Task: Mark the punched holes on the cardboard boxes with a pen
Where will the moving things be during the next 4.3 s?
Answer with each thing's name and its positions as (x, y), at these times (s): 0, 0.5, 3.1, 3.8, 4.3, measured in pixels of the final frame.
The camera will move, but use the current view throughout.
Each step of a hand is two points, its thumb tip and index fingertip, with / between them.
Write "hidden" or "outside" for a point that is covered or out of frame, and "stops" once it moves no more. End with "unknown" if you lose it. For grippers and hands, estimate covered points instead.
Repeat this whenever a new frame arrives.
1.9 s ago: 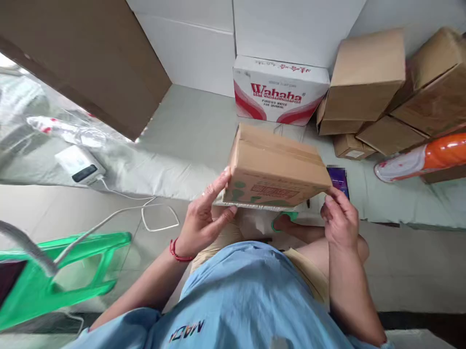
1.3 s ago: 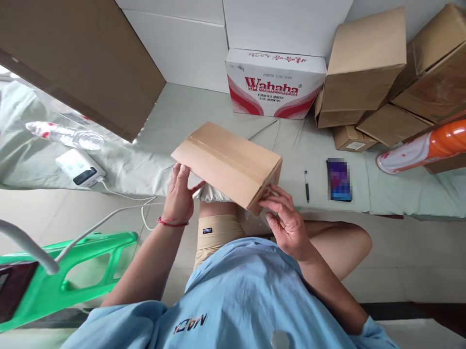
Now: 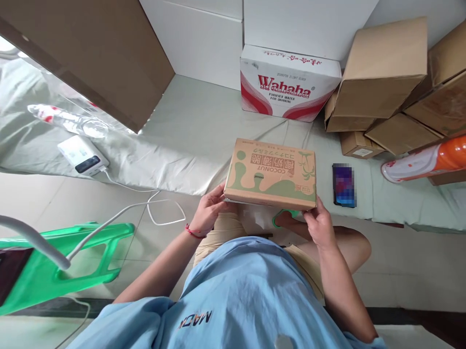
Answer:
brown coconut-print cardboard box: (271, 174) (283, 173) (285, 174) (283, 172) (281, 170)
clear pen with black ends: hidden hidden (360, 167) (300, 102) (289, 100)
left hand: (232, 202)/(235, 185) (235, 215)/(242, 188) (299, 224)/(292, 228) (298, 214)/(291, 221) (298, 211)/(292, 218)
right hand: (304, 210)/(305, 191) (335, 195)/(328, 186) (340, 144)/(342, 154) (271, 121)/(274, 133) (258, 115)/(269, 131)

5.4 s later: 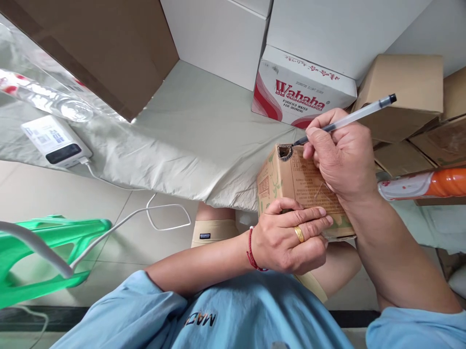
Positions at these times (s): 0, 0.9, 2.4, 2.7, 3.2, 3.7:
brown coconut-print cardboard box: (306, 191) (305, 191) (304, 191) (304, 192) (268, 189) hidden
clear pen with black ends: (344, 121) (332, 124) (330, 129) (341, 127) (331, 189) (304, 178)
left hand: (327, 241)/(316, 245) (326, 241)/(316, 246) (326, 242)/(316, 245) (327, 243)/(316, 246) (251, 242)/(252, 241) unknown
right hand: (307, 126)/(310, 138) (291, 128)/(296, 139) (290, 137)/(297, 148) (306, 134)/(311, 145) (323, 183)/(321, 180) (310, 192)/(312, 184)

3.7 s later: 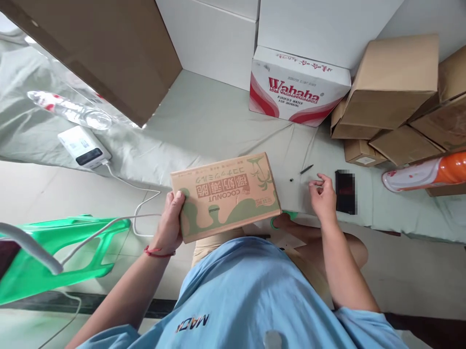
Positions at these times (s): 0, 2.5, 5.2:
right hand: (307, 184)/(311, 177) (294, 218)/(285, 221) (387, 83)/outside

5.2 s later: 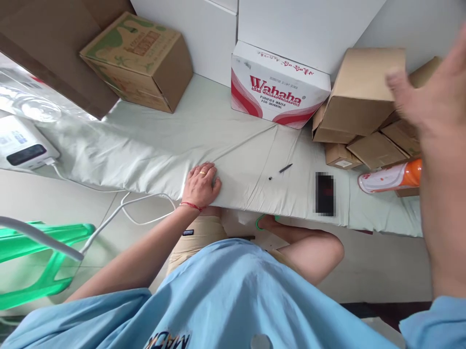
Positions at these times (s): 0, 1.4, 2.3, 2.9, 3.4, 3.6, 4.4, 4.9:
plain brown cardboard box with a punched hole: (362, 90) (358, 98) (307, 103) (273, 107) (243, 175) (248, 188) (245, 197) (253, 201)
left hand: (218, 178)/(219, 172) (217, 179)/(219, 172) (217, 178)/(219, 172) (244, 123)/(255, 124) (249, 236)/(266, 215) (256, 253)/(271, 232) (214, 200)/(220, 203) (196, 210)/(221, 215)
right hand: (362, 91)/(453, 18) (369, 104)/(356, 112) unknown

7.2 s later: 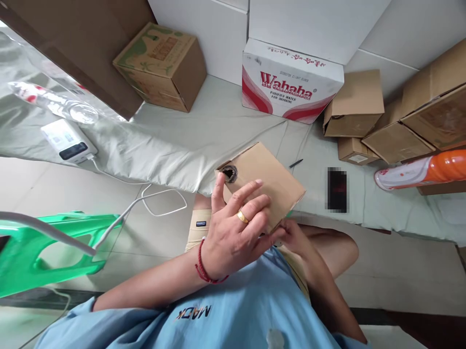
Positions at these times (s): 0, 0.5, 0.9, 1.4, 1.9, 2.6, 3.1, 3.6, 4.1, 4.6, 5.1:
clear pen with black ends: (293, 165) (294, 166) (331, 149) (248, 150) (257, 148) (256, 147) (255, 145) (246, 149) stops
left hand: (279, 233)/(270, 228) (254, 229)/(266, 229) (258, 233)/(259, 235) (265, 223)/(264, 220) (264, 223)/(264, 222) stops
right hand: (270, 221)/(272, 231) (297, 170)/(294, 163) (313, 143)/(319, 144) (236, 152)/(241, 171) (246, 160)/(247, 162) (246, 159)/(248, 163) (243, 153)/(246, 156) (234, 156)/(238, 156) stops

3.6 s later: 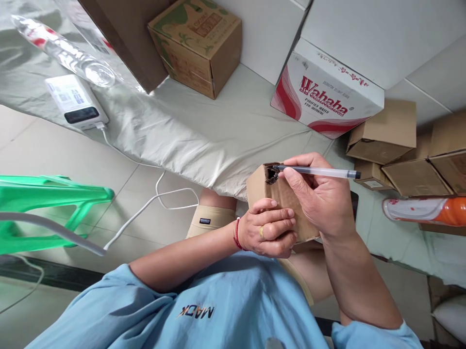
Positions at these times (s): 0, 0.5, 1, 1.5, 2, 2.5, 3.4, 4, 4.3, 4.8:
plain brown cardboard box with a punched hole: (284, 204) (284, 203) (285, 204) (284, 204) (284, 204) (285, 204) (291, 201) (290, 194) (300, 188) (302, 190)
clear pen with black ends: (316, 171) (315, 171) (318, 171) (314, 170) (326, 170) (329, 172) (375, 178) hidden hidden hidden
black smartphone: (354, 206) (354, 206) (354, 206) (354, 206) (354, 206) (354, 206) (349, 206) (348, 207) (344, 206) (361, 215)
left hand: (293, 241)/(289, 241) (292, 241)/(290, 240) (293, 243)/(290, 239) (293, 241)/(289, 241) (294, 242)/(289, 240) (293, 243)/(289, 240) (276, 241)/(290, 237) (255, 223)/(260, 192) (264, 220)/(269, 190) (267, 222)/(267, 195)
right hand: (285, 169)/(284, 168) (286, 169)/(284, 169) (286, 168)/(284, 168) (286, 169)/(284, 168) (294, 169)/(293, 171) (294, 172)/(294, 175) (347, 167)/(343, 173) (333, 206)/(350, 208) (333, 211)/(349, 216) (350, 222)/(367, 219)

